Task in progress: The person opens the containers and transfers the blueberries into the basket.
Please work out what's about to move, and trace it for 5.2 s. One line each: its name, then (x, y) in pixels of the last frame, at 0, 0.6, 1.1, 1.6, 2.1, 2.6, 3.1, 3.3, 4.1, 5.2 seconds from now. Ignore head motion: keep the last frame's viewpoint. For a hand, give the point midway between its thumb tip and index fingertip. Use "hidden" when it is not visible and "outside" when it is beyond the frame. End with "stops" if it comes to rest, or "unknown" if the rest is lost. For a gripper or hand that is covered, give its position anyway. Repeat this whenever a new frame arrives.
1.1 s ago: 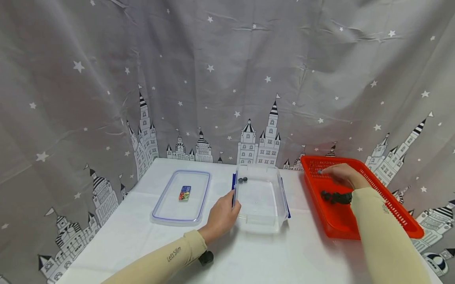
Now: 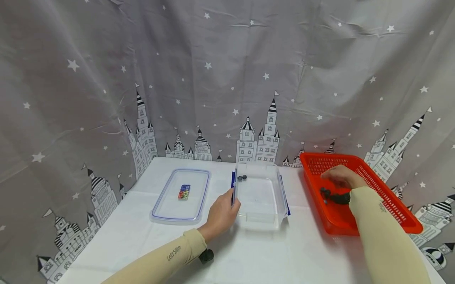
dark blueberry: (245, 177) (245, 177) (245, 177) (245, 177) (245, 177) (245, 177) (245, 177) (245, 177) (245, 182) (259, 166)
right hand: (314, 179) (289, 158) (265, 160) (248, 165) (242, 172) (239, 175) (238, 178) (237, 179) (238, 182) (252, 166)

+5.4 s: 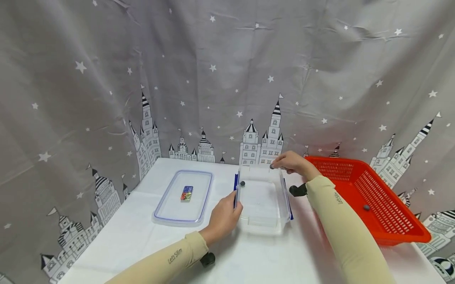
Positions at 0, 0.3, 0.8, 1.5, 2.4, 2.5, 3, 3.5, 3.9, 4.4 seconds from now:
dark blueberry: (272, 166) (288, 165) (315, 171) (332, 191) hidden hidden hidden hidden hidden hidden
right hand: (264, 167) (280, 165) (306, 169) (323, 190) (312, 179) (308, 174) (287, 162) (264, 164) (251, 170) (241, 176)

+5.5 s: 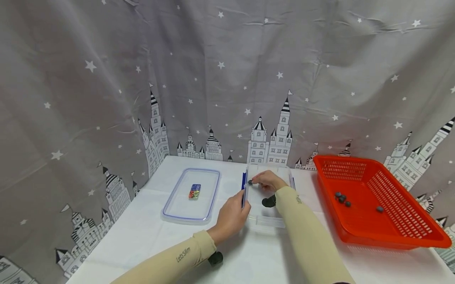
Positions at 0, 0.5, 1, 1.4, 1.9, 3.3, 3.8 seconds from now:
dark blueberry: (250, 182) (251, 182) (252, 182) (257, 177) (274, 167) (340, 181) (346, 194)
right hand: (244, 182) (243, 183) (244, 182) (249, 176) (266, 168) (329, 182) (338, 196)

